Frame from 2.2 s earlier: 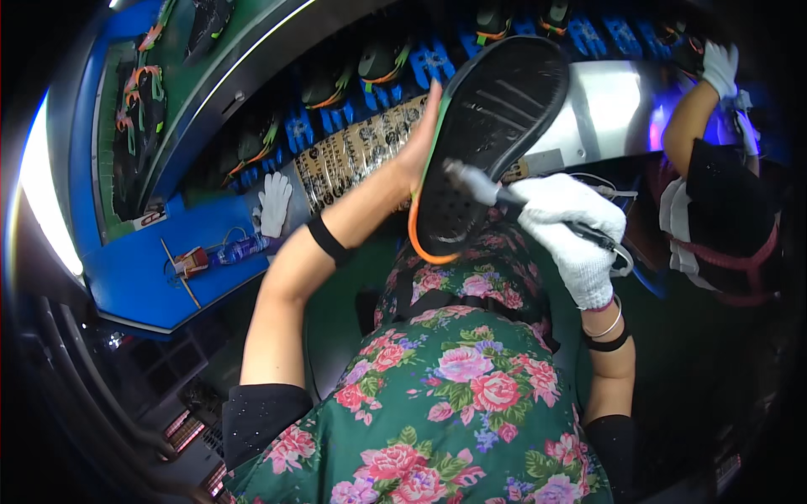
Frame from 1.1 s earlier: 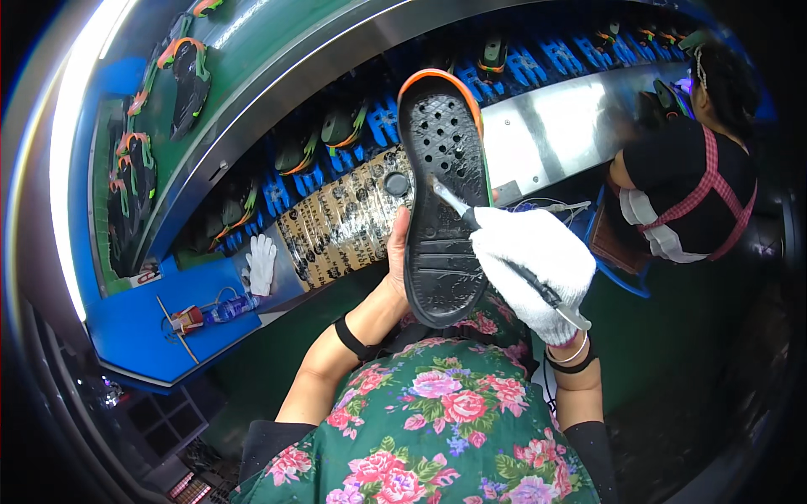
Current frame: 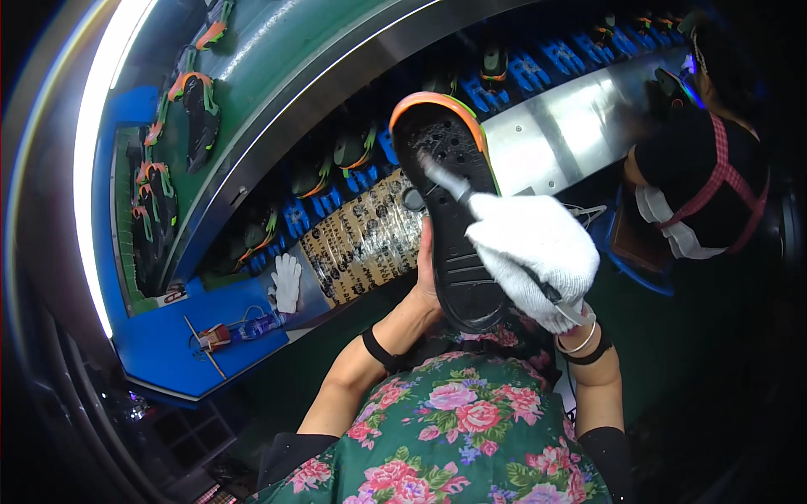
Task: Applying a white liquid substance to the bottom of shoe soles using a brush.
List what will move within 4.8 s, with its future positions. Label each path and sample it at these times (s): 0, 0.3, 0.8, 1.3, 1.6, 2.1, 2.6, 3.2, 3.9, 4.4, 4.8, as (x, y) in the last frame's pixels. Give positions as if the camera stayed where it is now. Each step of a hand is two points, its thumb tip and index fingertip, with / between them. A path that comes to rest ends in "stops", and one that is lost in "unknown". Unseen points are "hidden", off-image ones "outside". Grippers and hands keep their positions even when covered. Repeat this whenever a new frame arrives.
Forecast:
glue brush with feed tube: (477, 204) (463, 226) (461, 220) (452, 274) (456, 284) (469, 263) (464, 294) (476, 275) (554, 134) (482, 264) (540, 233)
black sole with orange-green trim: (451, 212) (442, 195) (419, 174) (414, 162) (420, 160) (446, 171) (474, 184) (509, 202) (489, 200) (449, 164) (348, 155)
left hand: (408, 214)/(476, 203) (403, 202)/(480, 184) (382, 181)/(465, 156) (370, 167)/(461, 141) (369, 162)/(461, 134) (377, 164)/(475, 149) (402, 162)/(489, 166) (451, 172)/(483, 181) (447, 181)/(500, 190) (397, 159)/(460, 154) (308, 193)/(371, 168)
right hand: (491, 249)/(477, 224) (479, 263)/(468, 247) (472, 263)/(457, 251) (474, 304)/(460, 292) (478, 304)/(464, 289) (486, 295)/(471, 284) (481, 327)/(463, 321) (498, 313)/(478, 302) (562, 162)/(553, 149) (482, 277)/(469, 263) (560, 237)/(551, 223)

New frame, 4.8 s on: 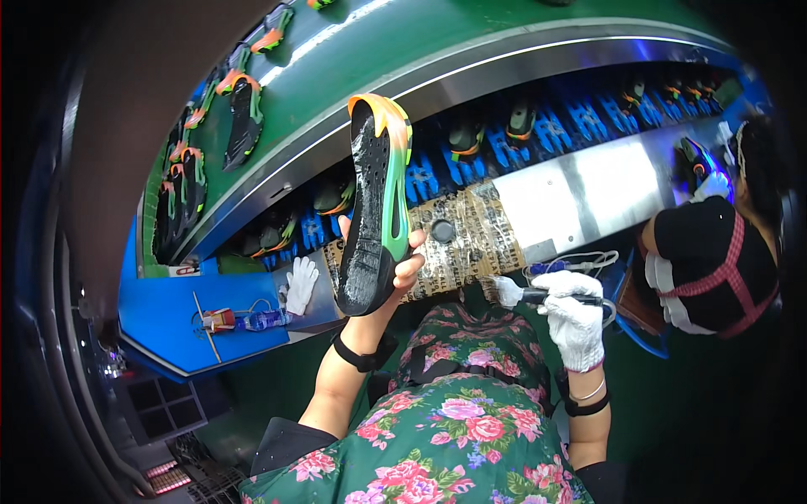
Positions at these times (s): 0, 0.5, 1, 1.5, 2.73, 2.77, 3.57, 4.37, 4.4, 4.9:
glue brush with feed tube: (535, 296) (505, 274) (490, 279) (509, 282) (512, 289) (511, 288) (504, 258) (507, 262) (515, 253) (481, 302)
black sole with orange-green trim: (376, 204) (295, 113) (278, 95) stops
black sole with orange-green trim: hidden hidden hidden outside (466, 300) (466, 297) (497, 262) (471, 256) (473, 258) (469, 247)
left hand: (335, 220)/(395, 211) (246, 141)/(302, 89) (278, 138)/(331, 99) (492, 8)/outside (414, 265)/(490, 285) (414, 264)/(492, 285) (443, 246)/(508, 239) (421, 244)/(495, 236) (421, 244)/(495, 235) (430, 254)/(502, 253)
right hand: (552, 303)/(547, 289) (512, 278)/(508, 263) (490, 280)/(490, 268) (515, 284)/(516, 272) (510, 295)/(511, 272) (511, 295)/(511, 273) (512, 290)/(510, 264) (508, 304)/(506, 284) (514, 299)/(513, 279) (488, 327)/(473, 312)

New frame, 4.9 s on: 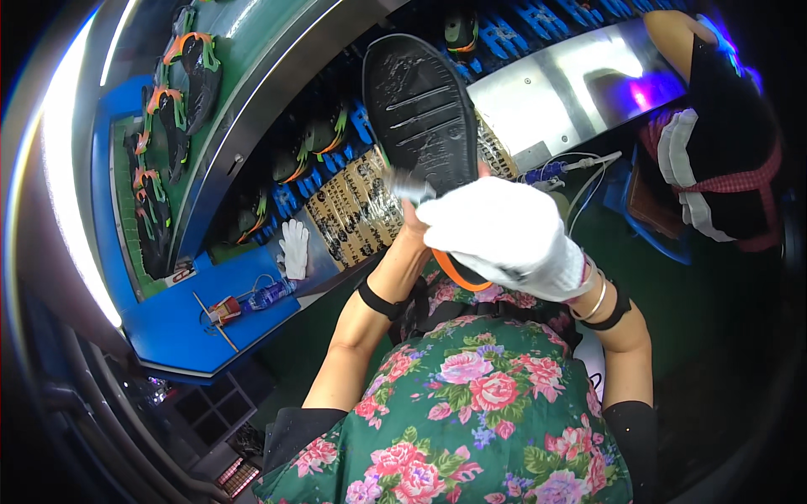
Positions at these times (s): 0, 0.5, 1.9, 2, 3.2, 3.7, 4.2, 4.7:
glue brush with feed tube: (444, 212) (460, 196) (479, 212) (476, 211) (507, 193) (496, 204) (483, 236) (490, 231)
black sole with orange-green trim: (431, 154) (415, 137) (389, 115) (390, 114) (405, 92) (411, 90) (460, 108) (519, 139)
left hand: (387, 173)/(476, 152) (356, 143)/(465, 145) (349, 114)/(438, 116) (351, 113)/(437, 114) (340, 98)/(448, 85) (388, 87)/(462, 101) (368, 78)/(488, 91) (455, 77)/(519, 122)
right hand: (463, 242)/(431, 226) (469, 238)/(451, 221) (494, 242)/(482, 225) (493, 242)/(481, 227) (514, 214)/(512, 198) (508, 234)/(498, 220) (506, 255)/(487, 240) (506, 269)/(487, 260)

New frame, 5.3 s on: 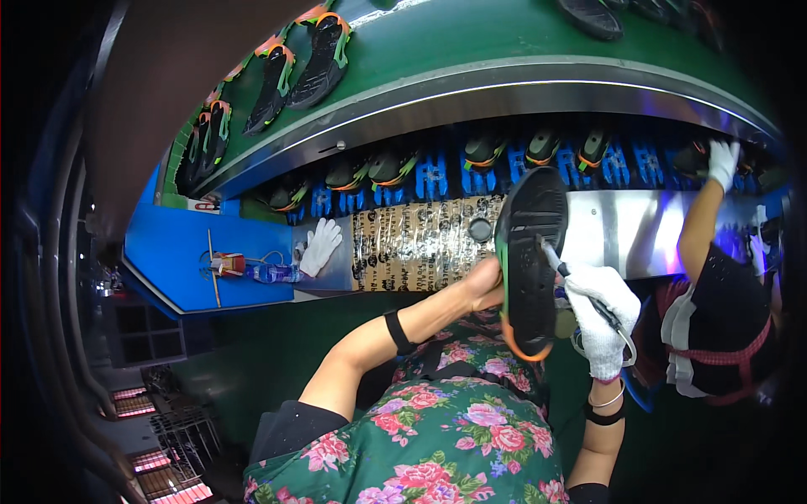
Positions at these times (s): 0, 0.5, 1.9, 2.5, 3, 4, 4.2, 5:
glue brush with feed tube: (567, 275) (564, 286) (542, 261) (537, 260) (531, 303) (535, 309) (507, 336) (523, 333)
black sole with orange-green trim: (531, 262) (539, 255) (550, 231) (524, 200) (512, 191) (545, 221) (549, 226) (560, 233)
left hand: (520, 244)/(547, 257) (497, 243)/(536, 248) (511, 231)/(552, 231) (479, 195)/(570, 207) (476, 183)/(561, 186) (486, 187)/(575, 205) (498, 190)/(572, 217) (521, 194)/(569, 229)
right hand: (569, 292)/(573, 284) (563, 306)/(566, 300) (543, 293)/(542, 286) (529, 305)/(524, 285) (535, 324)/(534, 313) (529, 343)/(530, 332) (516, 362)/(509, 347) (534, 340)/(537, 331)

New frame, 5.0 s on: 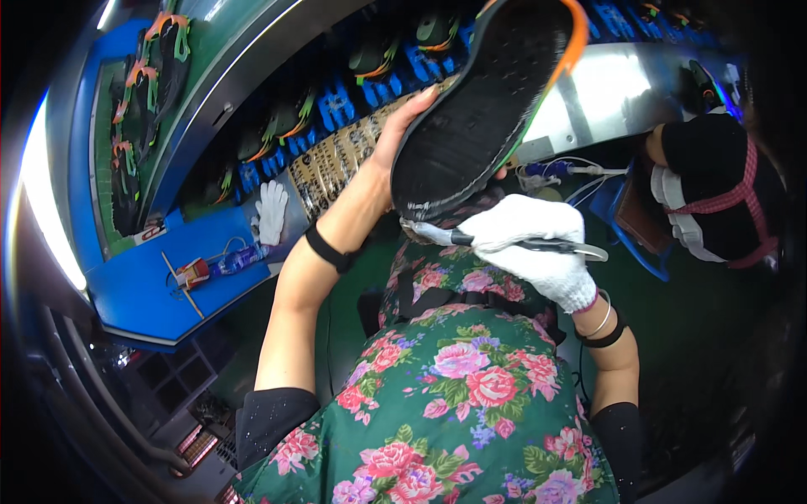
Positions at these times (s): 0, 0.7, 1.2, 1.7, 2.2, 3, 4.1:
glue brush with feed tube: (473, 241) (467, 210) (552, 212) (503, 158) (493, 158) (493, 157) (514, 156)
black sole with orange-green trim: (485, 111) (454, 102) (357, 127) (352, 180) (335, 203) (340, 190) hidden
left hand: (422, 82)/(497, 103) (403, 91)/(484, 99) (332, 142)/(395, 149) (331, 187)/(363, 176) (308, 225)/(356, 192) (313, 201)/(356, 185) outside
right hand: (490, 244)/(488, 234) (471, 239)/(462, 222) (572, 215)/(579, 206) (519, 158)/(512, 144) (505, 157)/(498, 144) (502, 154)/(498, 141) (520, 158)/(522, 146)

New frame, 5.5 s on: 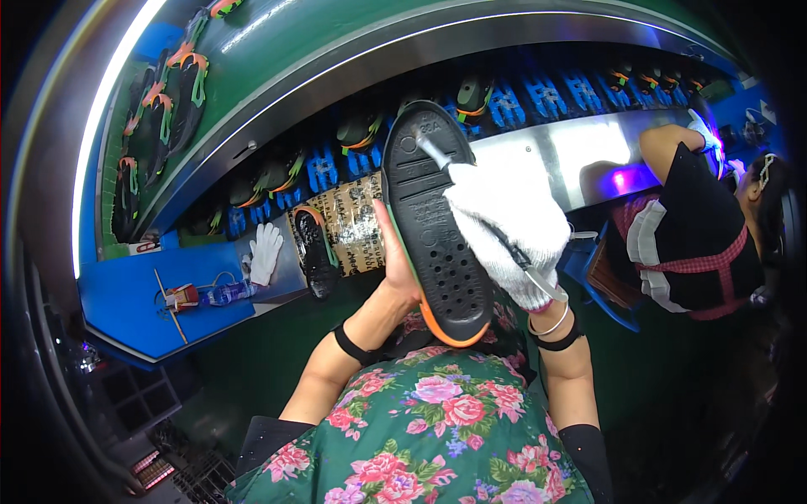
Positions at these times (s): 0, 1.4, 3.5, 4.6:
glue brush with feed tube: (459, 179) (448, 236) (462, 267) (458, 258)
black sole with orange-green trim: (436, 224) (429, 205) (403, 164) (422, 154)
left hand: (370, 204)/(440, 186) (376, 199)/(455, 190) (342, 150)/(447, 158) (327, 150)/(452, 129)
right hand: (470, 210)/(461, 192) (465, 262)/(454, 242) (475, 290)/(470, 274) (472, 290)/(466, 276)

